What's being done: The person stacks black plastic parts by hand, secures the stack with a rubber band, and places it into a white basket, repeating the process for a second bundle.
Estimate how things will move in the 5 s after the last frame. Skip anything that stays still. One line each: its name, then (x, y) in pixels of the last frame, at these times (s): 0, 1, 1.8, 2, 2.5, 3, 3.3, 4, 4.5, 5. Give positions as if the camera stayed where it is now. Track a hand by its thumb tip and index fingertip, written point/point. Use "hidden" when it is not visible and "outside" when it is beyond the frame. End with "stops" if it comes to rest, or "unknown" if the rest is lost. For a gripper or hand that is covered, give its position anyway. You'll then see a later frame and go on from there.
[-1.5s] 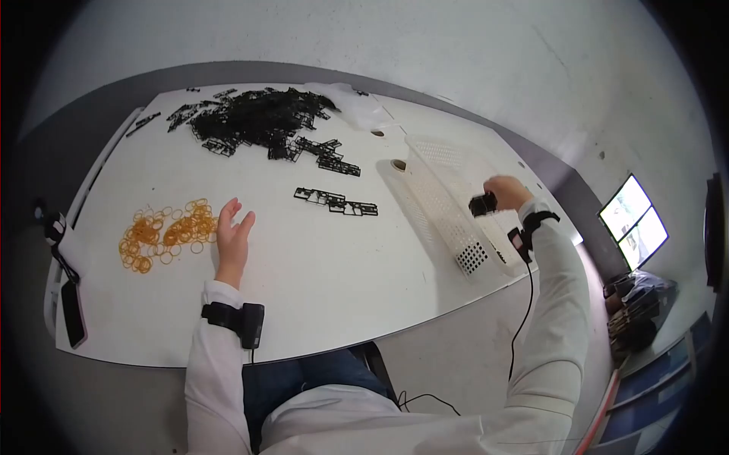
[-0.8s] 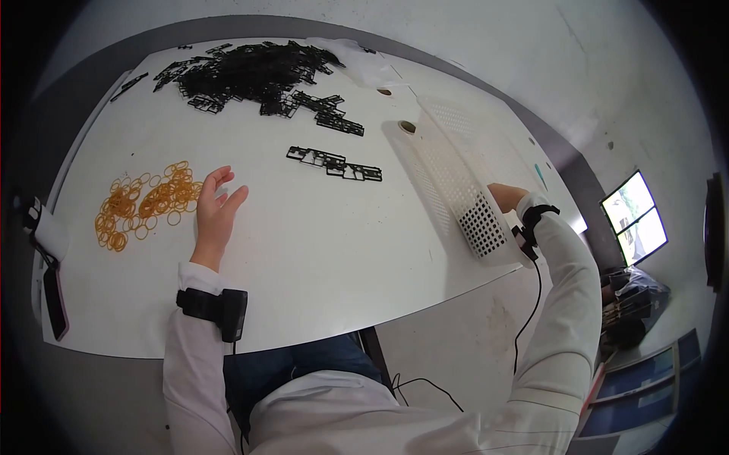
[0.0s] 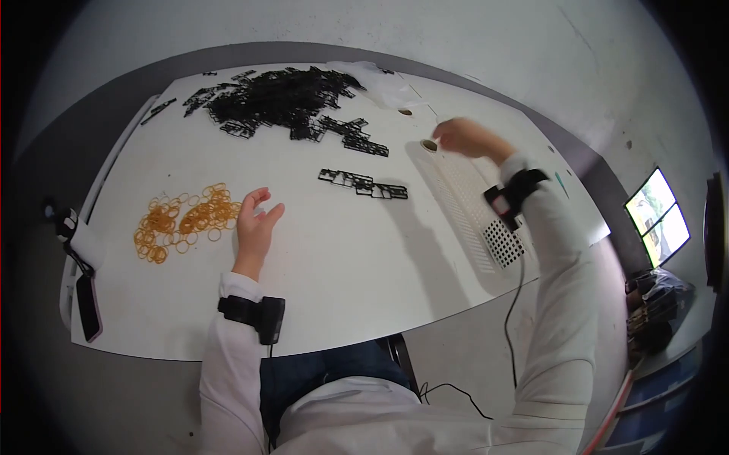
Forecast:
pile of black plastic parts: (279, 99) (279, 99) (273, 92) (282, 94) (303, 113) (303, 126) (307, 121) stops
left hand: (282, 207)/(269, 191) (265, 226)/(253, 204) (247, 226)/(239, 213) (252, 230)/(243, 216) (246, 230)/(238, 220) (235, 225)/(228, 217) (252, 223)/(245, 215) (269, 210)/(261, 200) (283, 219)/(277, 209) (292, 224)/(291, 211)
right hand: (444, 146)/(436, 140) (323, 149)/(323, 137) (263, 117)/(266, 92) (273, 126)/(276, 98) (291, 160)/(295, 122) (328, 180)/(323, 160) (344, 203)/(334, 178) (336, 231)/(340, 213) (326, 237)/(330, 220) (326, 224)/(326, 220)

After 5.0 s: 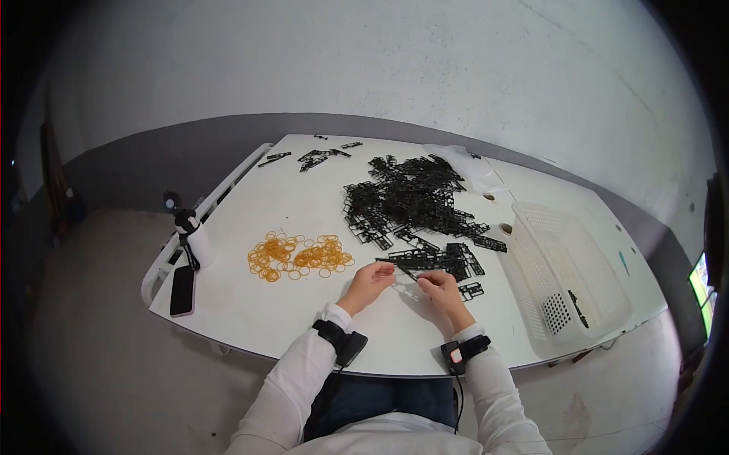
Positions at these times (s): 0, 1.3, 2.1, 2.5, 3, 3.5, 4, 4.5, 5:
stack of black plastic parts: (408, 273) (381, 287) (361, 268) (374, 275) (380, 289) (381, 299) (380, 298) (385, 298) (393, 292)
black plastic frame part: hidden hidden (399, 258) (389, 273) (390, 296) hidden hidden hidden hidden
left hand: (393, 277)/(393, 267) (395, 271)/(403, 283) (339, 249)/(365, 248) (361, 252)/(384, 255) (374, 260)/(398, 276) (384, 266)/(407, 289) (382, 262)/(404, 297) (398, 297)/(406, 297) (404, 299)/(411, 294)
right hand: (420, 280)/(419, 278) (416, 282)/(422, 255) (416, 273)/(417, 265) (399, 279)/(399, 265) (407, 289)/(396, 275) (405, 292)/(392, 282) (410, 289)/(394, 279) (409, 289)/(395, 274) (410, 275)/(406, 268)

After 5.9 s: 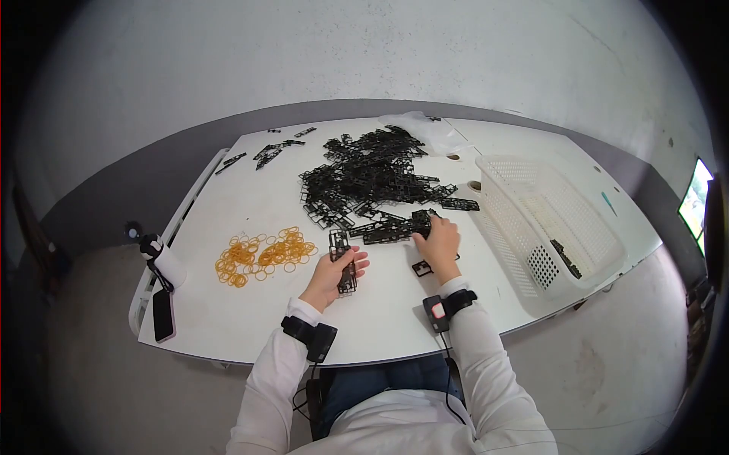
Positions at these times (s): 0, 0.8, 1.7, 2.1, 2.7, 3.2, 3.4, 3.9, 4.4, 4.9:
stack of black plastic parts: (343, 262) (343, 266) (343, 265) (343, 264) (334, 259) (327, 256) (325, 256) (336, 269) (315, 257) (308, 256)
black plastic frame part: (423, 223) (405, 227) (393, 237) (342, 248) hidden hidden hidden hidden hidden hidden
left hand: (351, 250)/(357, 250) (346, 248)/(355, 248) (343, 245)/(350, 243) (328, 244)/(344, 243) (315, 244)/(344, 242) (310, 243)/(334, 241) (307, 243)/(333, 240) (326, 241)/(339, 242) (312, 243)/(314, 237) (303, 241)/(307, 236)
right hand: (411, 231)/(426, 221) (410, 226)/(411, 221) (398, 225)/(396, 226) (363, 246)/(362, 241) (347, 279)/(341, 275) (342, 292)/(331, 280) (344, 292)/(332, 282) (347, 293)/(333, 269) (371, 252)/(370, 233) (382, 252)/(374, 240)

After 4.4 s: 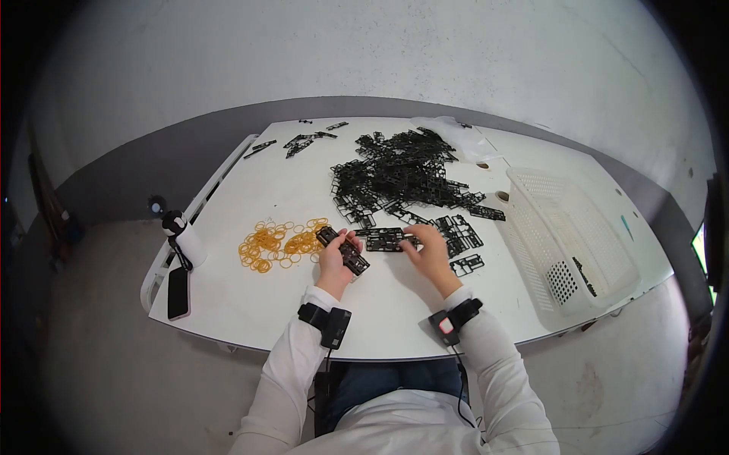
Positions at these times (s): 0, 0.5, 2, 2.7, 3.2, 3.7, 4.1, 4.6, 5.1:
black plastic frame part: hidden hidden hidden (384, 242) (384, 242) (386, 242) (387, 233) (364, 238) hidden
left hand: (343, 236)/(346, 230) (333, 233)/(338, 228) (317, 236)/(348, 237) (321, 236)/(354, 238) (348, 231)/(358, 237) (325, 230)/(329, 236) (335, 232)/(338, 239) (342, 232)/(346, 237) (339, 233)/(347, 236)
right hand: (401, 250)/(403, 232) (411, 251)/(404, 240) (369, 260)/(370, 238) (360, 270)/(355, 251) (359, 275)/(355, 252) (402, 246)/(403, 232) (409, 237)/(412, 235) (387, 240)/(381, 237) (372, 263)/(365, 244)

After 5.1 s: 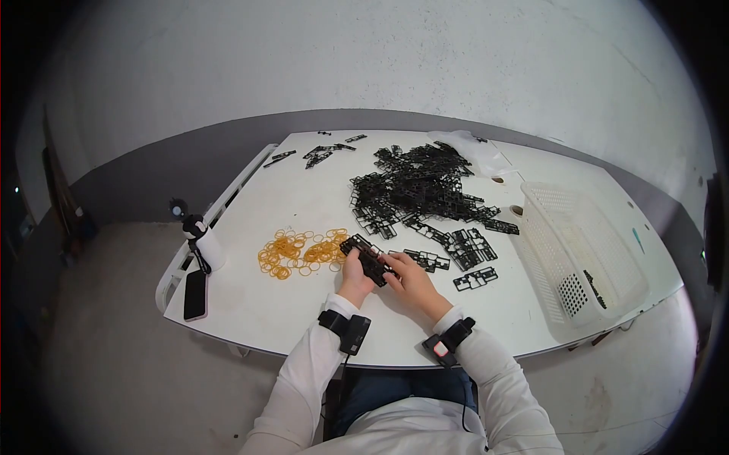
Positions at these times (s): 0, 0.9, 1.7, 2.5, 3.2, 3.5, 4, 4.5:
stack of black plastic parts: (367, 262) (367, 260) (367, 262) (366, 262) (386, 271) (392, 277) (393, 286) (392, 291)
black plastic frame part: (421, 260) (421, 260) (421, 260) (408, 245) (410, 243) (397, 276) hidden hidden
left hand: (358, 243)/(366, 246) (338, 246)/(367, 246) (364, 241)/(365, 247) (364, 243)/(365, 247) (375, 241)/(399, 256) (386, 246)/(409, 265) (392, 252)/(411, 270) (396, 252)/(414, 274)
right hand: (390, 273)/(384, 254) (388, 273)/(382, 254) (413, 259)/(416, 243) (417, 259)/(419, 251) (424, 258)/(422, 235) (430, 282)/(406, 265) (423, 276)/(400, 269) (414, 281)/(395, 278)

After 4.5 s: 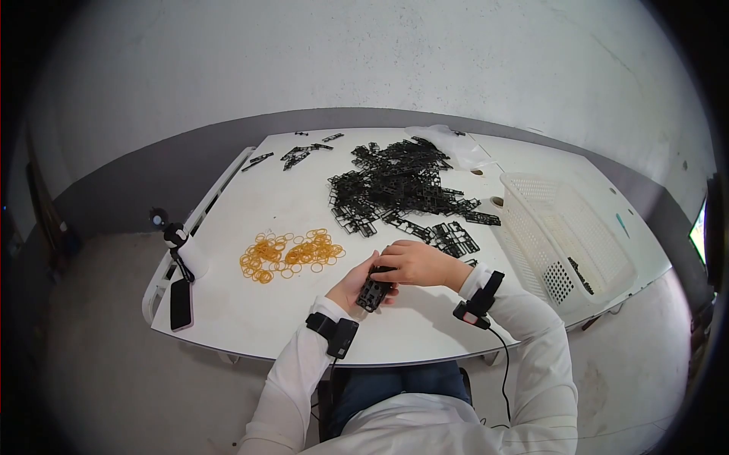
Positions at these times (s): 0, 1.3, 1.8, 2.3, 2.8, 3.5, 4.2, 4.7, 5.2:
stack of black plastic parts: (375, 289) (359, 259) (360, 256) (372, 262) (374, 261) (355, 261) (359, 260) (359, 262) (371, 261)
black plastic frame part: (412, 256) (412, 256) (412, 256) (412, 256) (412, 256) (401, 240) hidden hidden hidden
left hand: (376, 250)/(396, 270) (344, 241)/(359, 240) (374, 252)/(365, 243) (387, 258)/(381, 249) (391, 268)/(381, 254) (364, 251)/(358, 249) (358, 244)/(370, 247) (362, 245)/(370, 248) (389, 263)/(382, 254)
right hand: (396, 278)/(376, 275) (367, 280)/(365, 267) (375, 282)/(372, 268) (378, 266)/(369, 250) (392, 250)/(389, 232) (409, 255)/(412, 240) (371, 266)/(365, 250) (375, 273)/(364, 257) (400, 253)/(392, 241)

